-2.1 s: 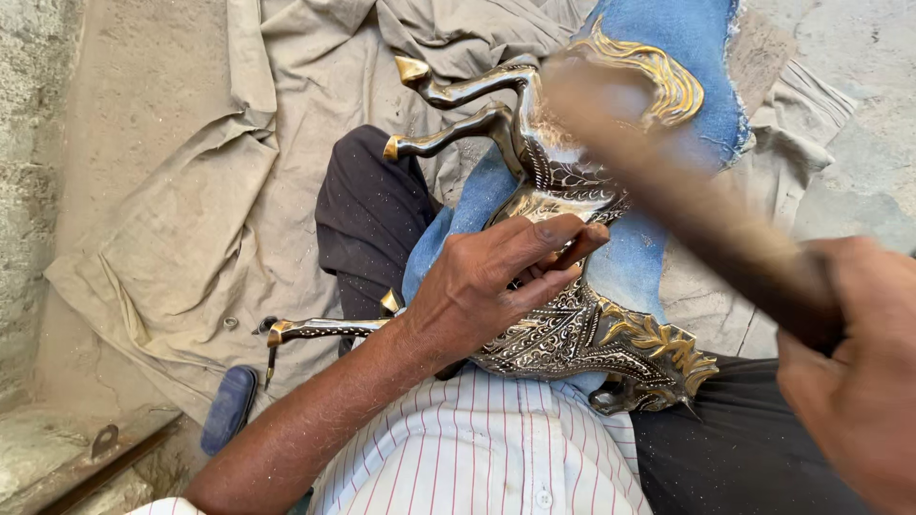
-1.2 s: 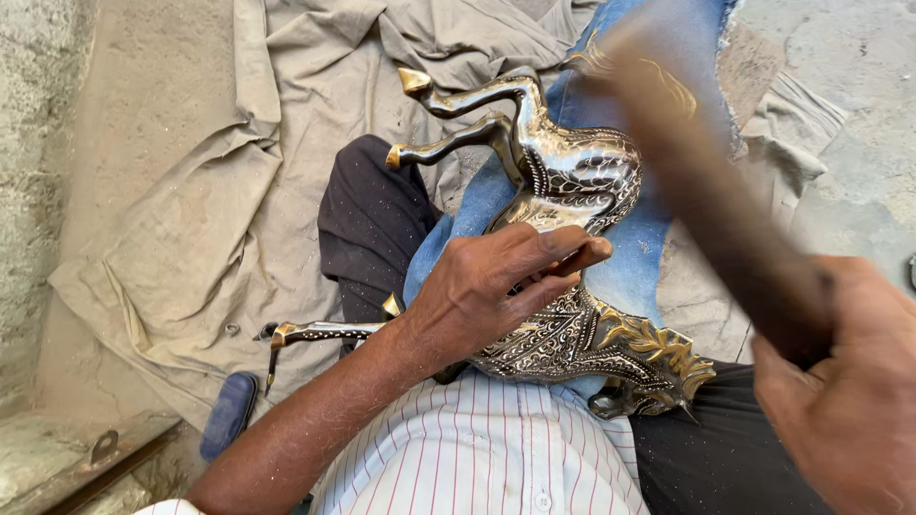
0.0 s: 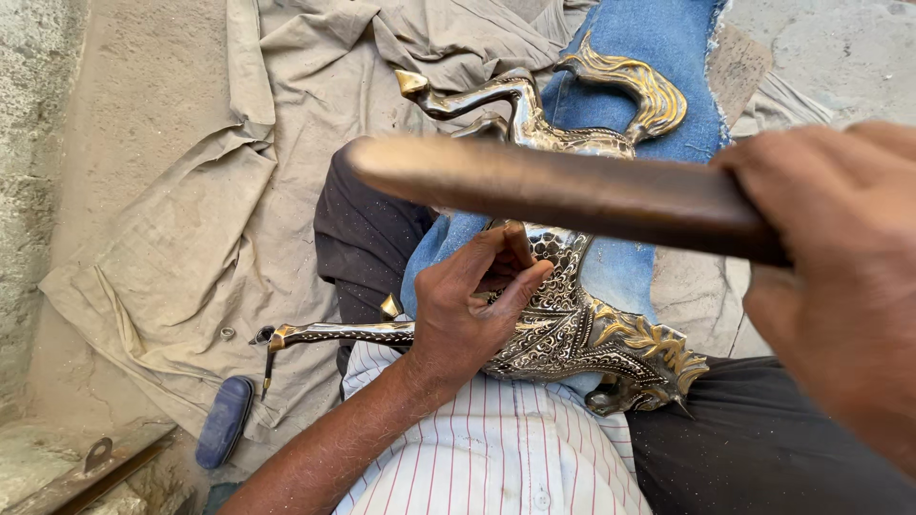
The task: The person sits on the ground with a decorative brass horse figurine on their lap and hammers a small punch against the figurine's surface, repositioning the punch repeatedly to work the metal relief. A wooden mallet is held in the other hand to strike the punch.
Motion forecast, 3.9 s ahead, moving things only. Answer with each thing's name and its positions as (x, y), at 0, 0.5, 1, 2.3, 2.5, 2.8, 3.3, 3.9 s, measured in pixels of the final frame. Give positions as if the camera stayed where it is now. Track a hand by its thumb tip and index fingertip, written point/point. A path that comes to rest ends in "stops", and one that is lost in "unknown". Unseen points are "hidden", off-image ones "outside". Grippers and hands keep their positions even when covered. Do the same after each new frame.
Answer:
wooden mallet stick: (608, 197) (668, 176) (781, 143) outside (795, 449) (889, 509) (897, 505) (889, 498)
small brown metal punch: (520, 248) (516, 245) (585, 234) (657, 319) (663, 310) (667, 306) (678, 292) (682, 284)
left hand: (546, 274)/(527, 243) (539, 267)/(522, 227) (578, 270)/(593, 210) (624, 333)/(661, 315) (632, 329)/(664, 310) (632, 319)/(663, 295) (633, 305)/(692, 282) (641, 298)/(701, 275)
right hand: (758, 253)/(738, 163) (797, 246)/(787, 198) (759, 269)/(782, 222) (714, 491)/outside (707, 485)/(727, 502) (715, 475)/(736, 491) (734, 456)/(748, 479) (744, 445)/(752, 475)

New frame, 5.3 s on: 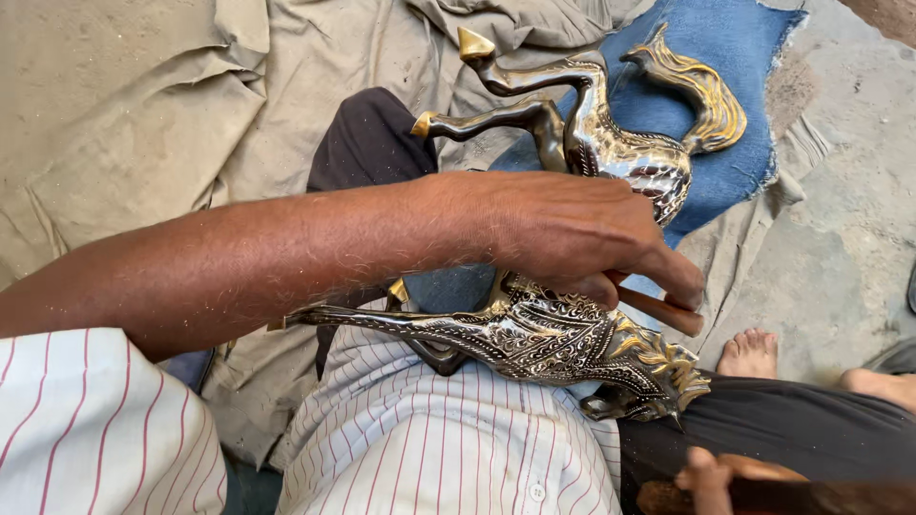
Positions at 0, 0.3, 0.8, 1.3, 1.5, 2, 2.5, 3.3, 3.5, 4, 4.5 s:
wooden mallet stick: (787, 499) (791, 501) (706, 391) (837, 442) (846, 217) (754, 242) (811, 174) outside outside (882, 167) (851, 246)
small brown metal punch: (653, 306) (653, 307) (567, 225) (558, 230) (563, 227) (570, 237) (540, 208) (582, 227) (589, 228) (528, 169) (610, 158)
left hand: (608, 316)/(683, 308) (607, 316)/(675, 305) (561, 274)/(586, 199) (564, 265)/(564, 200) (570, 265)/(571, 198) (577, 270)/(577, 208) (566, 250)/(555, 180) (590, 266)/(585, 200) (592, 268)/(590, 204) (553, 217)/(544, 159) (602, 205)/(609, 134)
right hand: (683, 448)/(706, 452) (680, 451)/(710, 448) (658, 450)/(679, 435) (801, 404)/(802, 384) (875, 338)/(873, 309) (856, 307)/(875, 276) (865, 257)/(891, 215) (874, 268)/(900, 224) (887, 270)/(912, 226) (761, 275)/(795, 267) (737, 276)/(780, 261)

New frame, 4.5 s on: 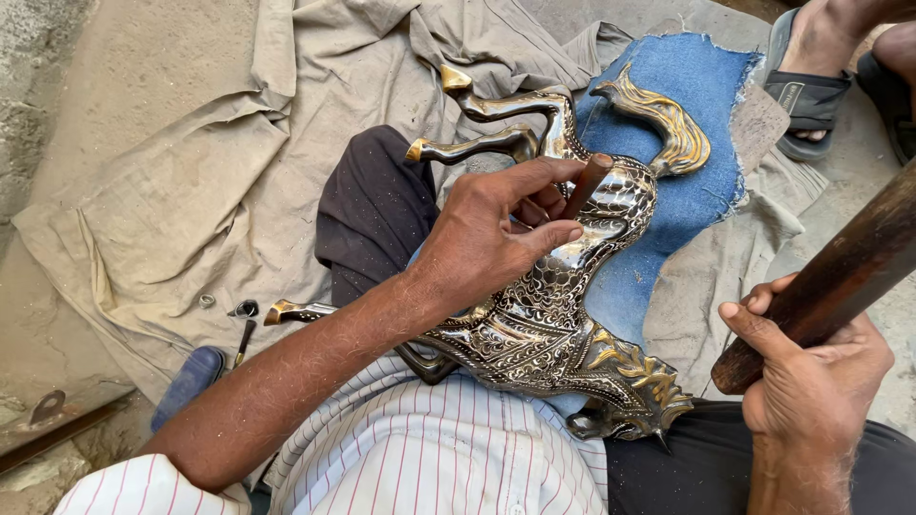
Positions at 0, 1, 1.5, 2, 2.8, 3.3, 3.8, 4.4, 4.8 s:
wooden mallet stick: (837, 279) (829, 272) (796, 462) (730, 400) (748, 406) (691, 370) (768, 405) (765, 389) (758, 401)
small brown metal punch: (582, 190) (607, 205) (641, 265) (637, 307) (636, 311) (629, 319) (617, 187) (628, 233) (632, 243)
left hand: (577, 235)/(581, 169) (593, 245)/(615, 187) (607, 286)/(658, 257) (595, 315)/(648, 308) (591, 314)/(640, 309) (624, 326)/(609, 308) (596, 231)/(663, 171) (596, 264)/(634, 223) (599, 267)/(638, 231)
right hand: (726, 311)/(769, 296) (714, 307)/(752, 296) (696, 442)/(745, 421) (619, 461)/(679, 437) (607, 466)/(623, 474) (602, 433)/(642, 427) (643, 424)/(673, 416) (668, 451)/(694, 419) (668, 450)/(691, 425)

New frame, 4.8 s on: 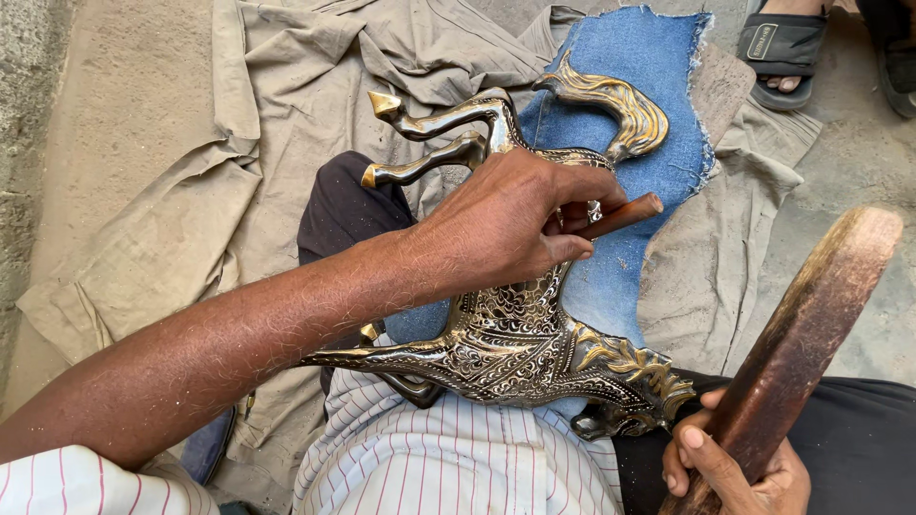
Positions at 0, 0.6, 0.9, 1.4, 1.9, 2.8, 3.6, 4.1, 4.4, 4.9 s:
wooden mallet stick: (784, 365) (846, 330) (825, 233) (663, 200) (618, 231) (640, 188) (657, 186) (637, 200) (618, 151) (630, 100)
small brown metal punch: (615, 220) (544, 207) (515, 215) (497, 238) (501, 242) (515, 224) (519, 228) (520, 226) (521, 217) (527, 214)
left hand: (585, 251)/(619, 207) (555, 246)/(545, 192) (539, 241)/(516, 199) (531, 252)/(501, 229) (532, 254)/(508, 215) (542, 243)/(518, 206) (545, 247)/(521, 204) (544, 245)/(522, 198) (545, 240)/(523, 190) (548, 238)/(528, 193)
right hand: (695, 429)/(717, 399) (737, 399)/(765, 382) (725, 364)/(779, 306) (800, 265)/(803, 217) (785, 283)/(748, 201) (807, 284)/(776, 196) (803, 259)/(794, 169) (793, 293)/(781, 202) (766, 274)/(762, 180) (755, 248)/(761, 157)

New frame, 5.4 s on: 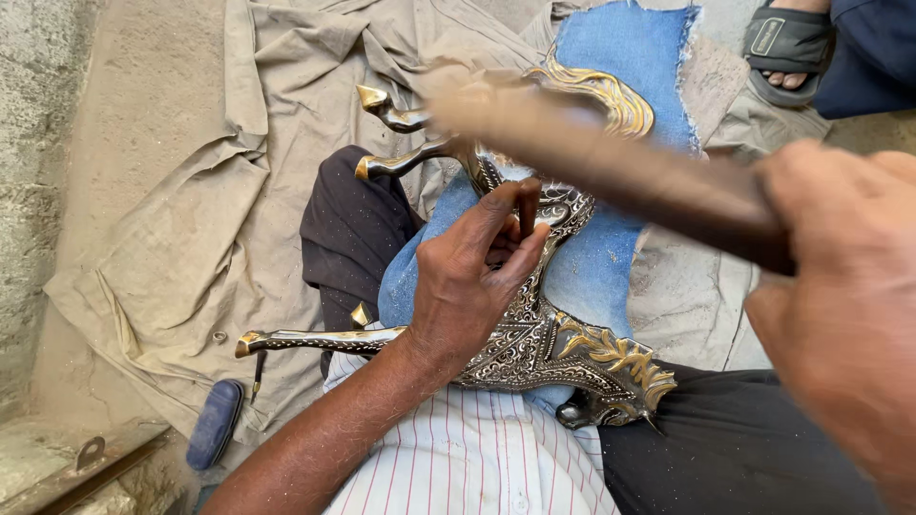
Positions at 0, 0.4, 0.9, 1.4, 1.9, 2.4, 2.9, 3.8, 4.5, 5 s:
wooden mallet stick: (630, 175) (674, 94) (698, 120) (651, 169) (880, 146) (759, 328) (839, 418) (753, 313) (759, 319) (767, 332)
small brown metal punch: (527, 212) (526, 210) (516, 211) (524, 216) (509, 212) (577, 189) (596, 208) (614, 229) (620, 241) (622, 248)
left hand: (546, 234)/(528, 179) (542, 237)/(528, 177) (542, 237)/(515, 184) (547, 243)/(526, 190) (550, 237)/(524, 171) (563, 234)/(580, 169) (574, 248)/(596, 200) (585, 266)/(627, 216) (582, 283)/(637, 228) (580, 286)/(639, 239)
right hand: (760, 253)/(759, 170) (759, 246)/(768, 169) (765, 244)/(787, 178) (765, 268)/(780, 213) (790, 259)/(834, 225) (678, 397)/(704, 361) (728, 422)/(807, 342) (744, 422)/(769, 374) (713, 425)/(742, 382) (694, 420)/(732, 386)

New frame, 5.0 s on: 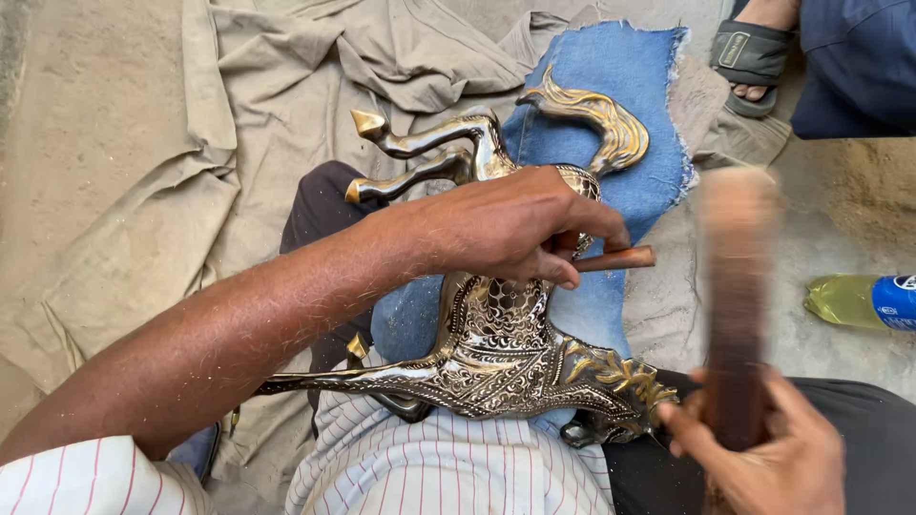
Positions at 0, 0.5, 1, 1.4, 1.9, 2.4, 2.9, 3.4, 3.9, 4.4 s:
wooden mallet stick: (737, 329) (738, 357) (698, 384) (740, 384) (800, 470) (794, 442) (780, 396) (755, 398) (671, 362) (772, 430)
small brown metal punch: (610, 260) (612, 266) (611, 273) (612, 275) (612, 277) (609, 280) (630, 281) (605, 284) stops
left hand: (571, 297)/(624, 252) (570, 302)/(625, 260) (568, 302)/(634, 263) (566, 303)/(632, 268) (571, 304)/(629, 273) (569, 310)/(628, 279) (581, 303)/(631, 269) (562, 307)/(609, 277) (565, 312)/(607, 284) (567, 304)/(622, 282)
right hand: (675, 414)/(707, 380) (681, 449)/(707, 425) (666, 455)/(697, 447) (667, 454)/(696, 440) (682, 450)/(731, 433) (671, 456)/(711, 438) (667, 467)/(710, 439) (637, 444)/(688, 417) (636, 464)/(663, 418) (654, 444)/(692, 433)

